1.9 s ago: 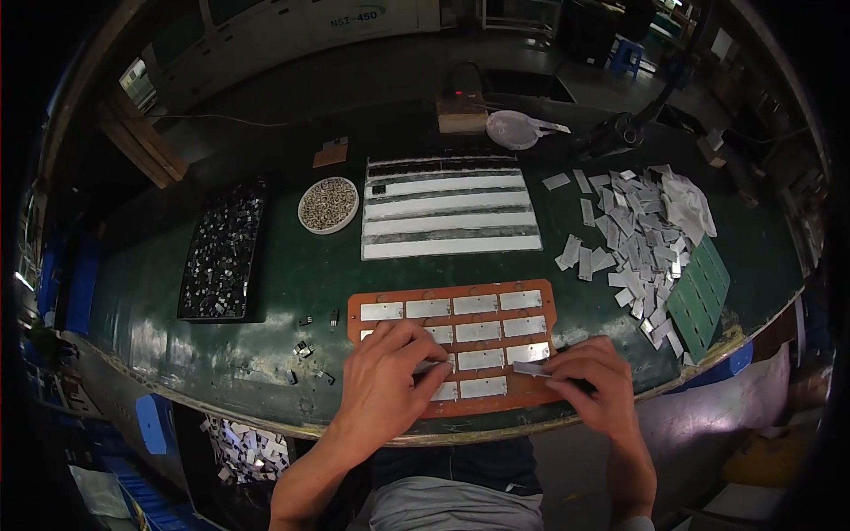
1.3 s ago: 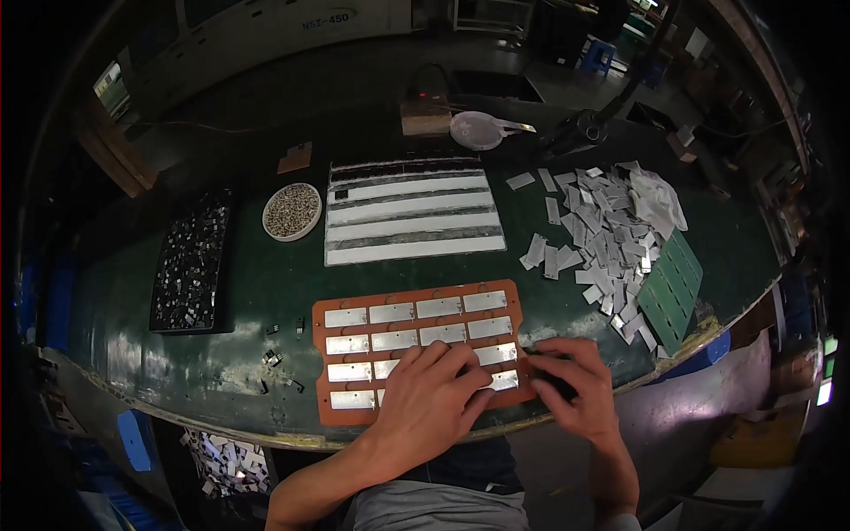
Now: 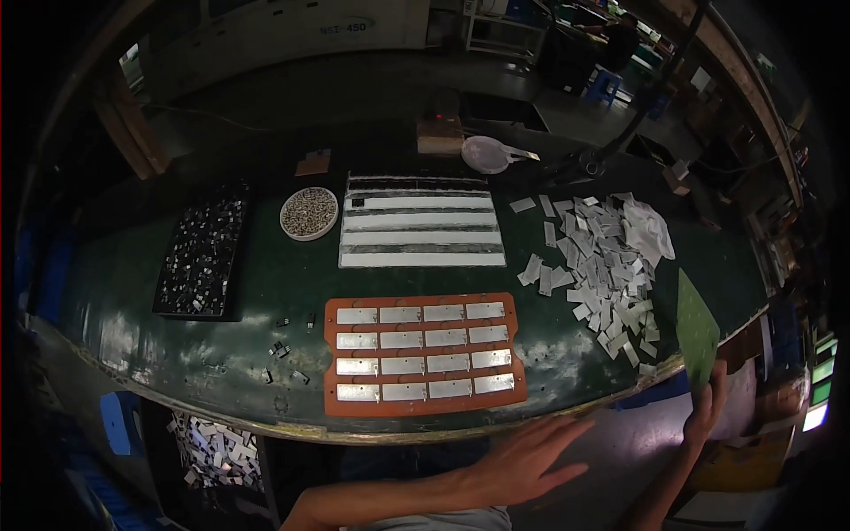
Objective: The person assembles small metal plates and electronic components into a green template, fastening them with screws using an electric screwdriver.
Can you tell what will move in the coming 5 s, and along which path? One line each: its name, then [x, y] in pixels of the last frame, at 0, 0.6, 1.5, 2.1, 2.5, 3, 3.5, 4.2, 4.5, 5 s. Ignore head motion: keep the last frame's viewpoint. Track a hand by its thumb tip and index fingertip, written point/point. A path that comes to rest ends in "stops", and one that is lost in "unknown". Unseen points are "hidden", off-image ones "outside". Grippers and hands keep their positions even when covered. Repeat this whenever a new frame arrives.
green slotted template: [696, 332] [626, 366] [355, 365] [422, 359] [422, 349] [433, 286] [421, 285] [429, 347] [426, 349] [424, 356]
left hand: [579, 469]/[591, 415] [566, 399]/[580, 373] [236, 373]/[268, 366] [337, 365]/[329, 340] [318, 344]/[325, 319] [366, 388]/[370, 363] [400, 398]/[414, 393] [337, 356]/[344, 360] [343, 346]/[337, 330] [340, 359]/[333, 350]
right hand: [703, 382]/[700, 375] [566, 486]/[568, 475] [532, 360]/[525, 331] [533, 360]/[534, 330] [558, 333]/[548, 321] [540, 351]/[535, 321] [474, 399]/[481, 362] [554, 338]/[546, 323] [544, 368]/[546, 352] [534, 377]/[539, 375]

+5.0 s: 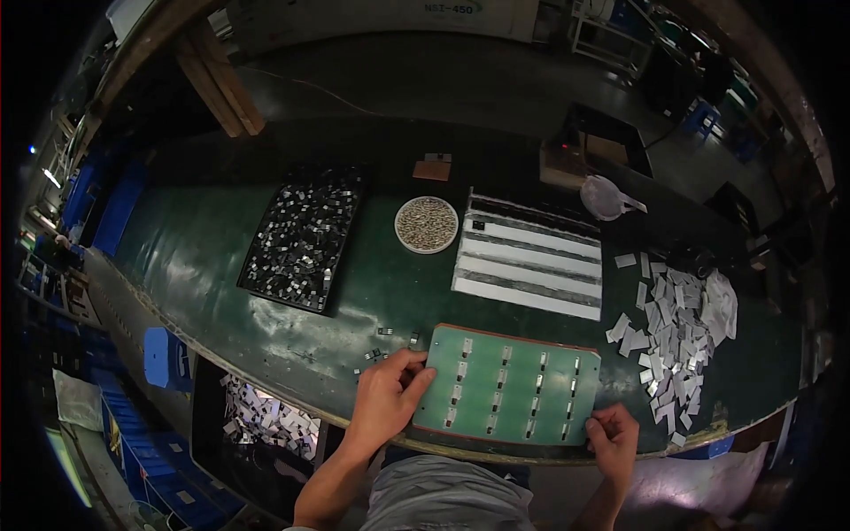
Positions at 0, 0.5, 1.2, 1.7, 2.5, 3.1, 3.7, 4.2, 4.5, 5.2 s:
small black component: hidden hidden hidden [559, 229] [517, 336] [512, 340] stops
small black component: hidden hidden hidden hidden hidden hidden hidden [472, 227] [492, 257] [544, 339]
small black component: hidden hidden hidden hidden hidden hidden hidden [561, 229] [562, 226] [580, 349]
left hand: [431, 373]/[425, 361] [431, 359]/[427, 349] [477, 233]/[477, 228] [478, 230]/[477, 227] [470, 327]/[467, 322] [464, 353]/[468, 346] [467, 238]/[470, 225] [471, 234]/[470, 224] [473, 227]/[471, 225] [544, 343]/[544, 337]
right hand: [589, 421]/[593, 420] [588, 412]/[591, 395] [566, 237]/[565, 231] [560, 234]/[560, 229] [526, 339]/[530, 336] [516, 354]/[522, 353] [569, 235]/[567, 229] [563, 235]/[563, 228] [566, 226]/[565, 227] [588, 350]/[589, 345]

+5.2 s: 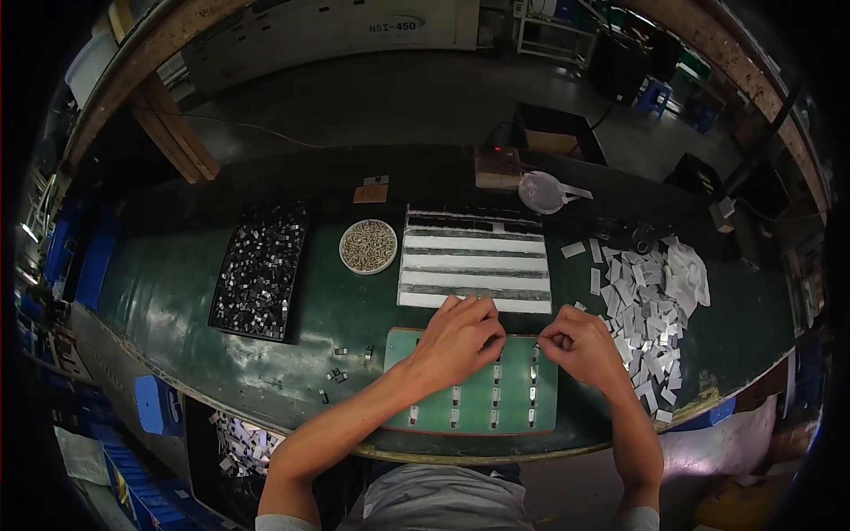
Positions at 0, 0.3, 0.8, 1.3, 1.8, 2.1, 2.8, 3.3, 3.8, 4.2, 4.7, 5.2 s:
small black component: hidden hidden hidden hidden [511, 226] [514, 243] [460, 360] [461, 370] stops
small black component: hidden hidden hidden hidden hidden hidden hidden hidden hidden hidden [500, 276] [497, 362]
small black component: hidden hidden hidden hidden hidden hidden hidden hidden hidden [515, 231] [522, 268] [534, 363]
left hand: [496, 344]/[495, 338] [495, 348]/[494, 344] [494, 357]/[491, 353] [485, 235]/[484, 230] [492, 232]/[489, 230] [486, 232]/[482, 231] [417, 365]/[416, 358] [417, 383]/[417, 376] [475, 242]/[476, 233] [483, 234]/[481, 229] [492, 282]/[490, 279] [493, 367]/[492, 361]
right hand: [544, 344]/[545, 339] [538, 346]/[541, 339] [542, 356]/[541, 349] [514, 236]/[515, 232] [515, 233]/[515, 230] [518, 248]/[522, 244] [469, 363]/[472, 359] [467, 380]/[468, 376] [524, 238]/[523, 228] [517, 236]/[517, 231] [532, 266]/[532, 263] [543, 367]/[546, 362]

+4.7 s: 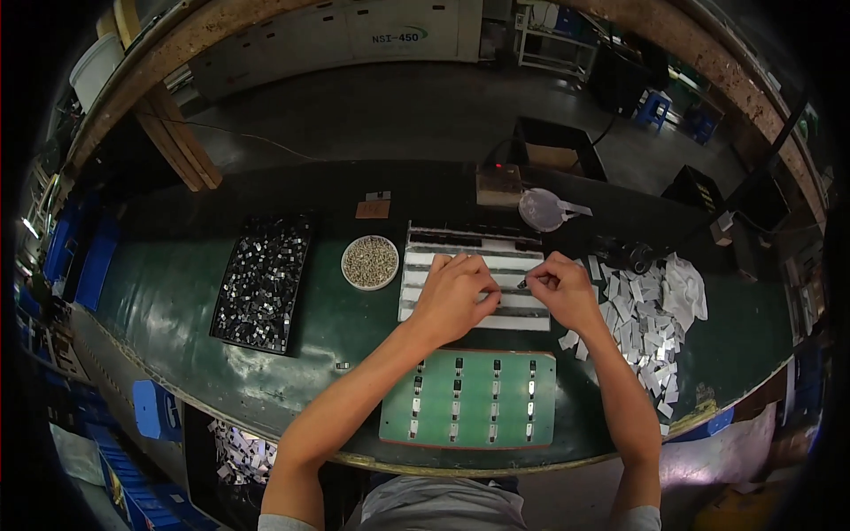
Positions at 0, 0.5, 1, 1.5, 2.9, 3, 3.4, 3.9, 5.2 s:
small black component: [499, 292] [497, 379] stops
small black component: [522, 284] [533, 379] stops
left hand: [492, 298]/[490, 295] [491, 382]/[491, 376] [493, 401]/[492, 398] [481, 298]/[482, 292] [491, 400]/[491, 394] [493, 406]/[493, 400] [489, 418]/[489, 416] [489, 388]/[489, 384] [457, 283]/[453, 280]
right hand: [531, 283]/[531, 279] [541, 382]/[544, 377] [538, 397]/[539, 394] [540, 293]/[541, 286] [539, 388]/[544, 382] [538, 398]/[543, 393] [538, 407]/[541, 405] [541, 382]/[540, 379] [526, 277]/[529, 273]

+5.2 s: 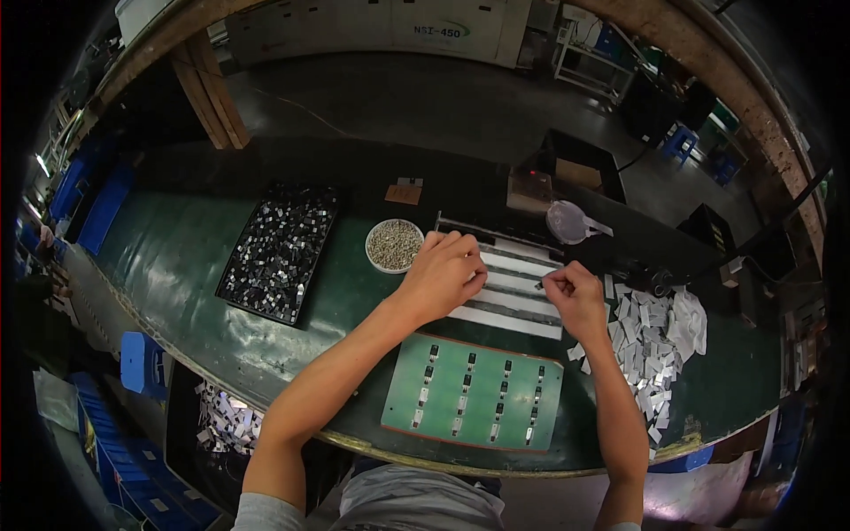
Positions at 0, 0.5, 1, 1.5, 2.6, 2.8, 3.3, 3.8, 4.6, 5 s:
small black component: [483, 271] [430, 383] [425, 394] stops
small black component: [539, 285] [467, 392] [464, 402] stops
small black component: hidden hidden hidden hidden hidden [505, 333] [499, 420] [496, 428] stops
small black component: hidden hidden hidden hidden [557, 267] [554, 315] [533, 425] stops
left hand: [480, 278]/[477, 275] [424, 388]/[422, 382] [421, 407]/[416, 403] [468, 269]/[471, 259] [498, 254]/[495, 253] [498, 340]/[497, 337] [491, 427]/[492, 421] [485, 443]/[488, 437] [480, 257]/[482, 249] [482, 243]/[481, 240]
right hand: [546, 283]/[549, 280] [471, 399]/[478, 394] [465, 414]/[469, 409] [553, 285]/[551, 279] [560, 265]/[563, 261] [559, 315]/[560, 312] [536, 427]/[542, 423] [528, 445]/[533, 441] [561, 264]/[561, 258] [559, 262]/[559, 257]

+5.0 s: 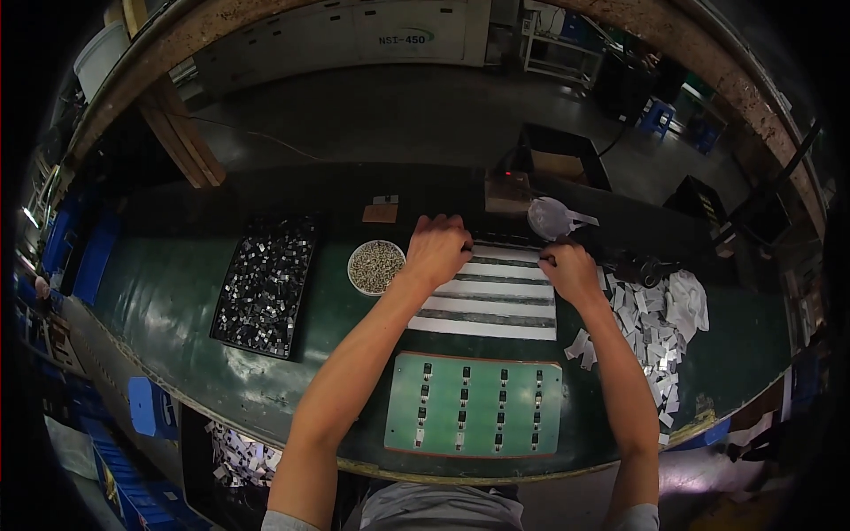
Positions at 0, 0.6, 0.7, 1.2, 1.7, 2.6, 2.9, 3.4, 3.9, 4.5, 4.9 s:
white cloth: [687, 303] [687, 303] [687, 303] [687, 303] [687, 303] [689, 299] [659, 332] [639, 381] stops
black electric screwdriver: [637, 265] [637, 265] [637, 265] [637, 265] [637, 265] [637, 265] [637, 265] [635, 270] [659, 270] [561, 329] [508, 360]
small black component: [466, 248] [444, 347] [425, 391] [419, 432] stops
small black component: [543, 258] [514, 342] [485, 399] [461, 435] stops
pinch of small screws: hidden hidden hidden hidden hidden hidden hidden hidden [392, 260] [432, 304] [454, 357]
left hand: [464, 255]/[463, 252] [436, 355]/[434, 350] [418, 396]/[416, 390] [416, 434]/[413, 429] [415, 449]/[415, 445] [374, 312]/[374, 294] [397, 275]/[395, 259] [385, 266]/[386, 263] [383, 264]/[387, 255] [425, 311]/[427, 301] [448, 366]/[448, 355]
right hand: [544, 263]/[544, 258] [524, 337]/[528, 334] [496, 396]/[499, 392] [469, 432]/[472, 431] [470, 451]/[479, 452] [706, 298]/[708, 289] [684, 334]/[687, 317] [621, 286]/[649, 224] [629, 258]/[656, 240] [574, 299]/[615, 253] [540, 330]/[603, 261]

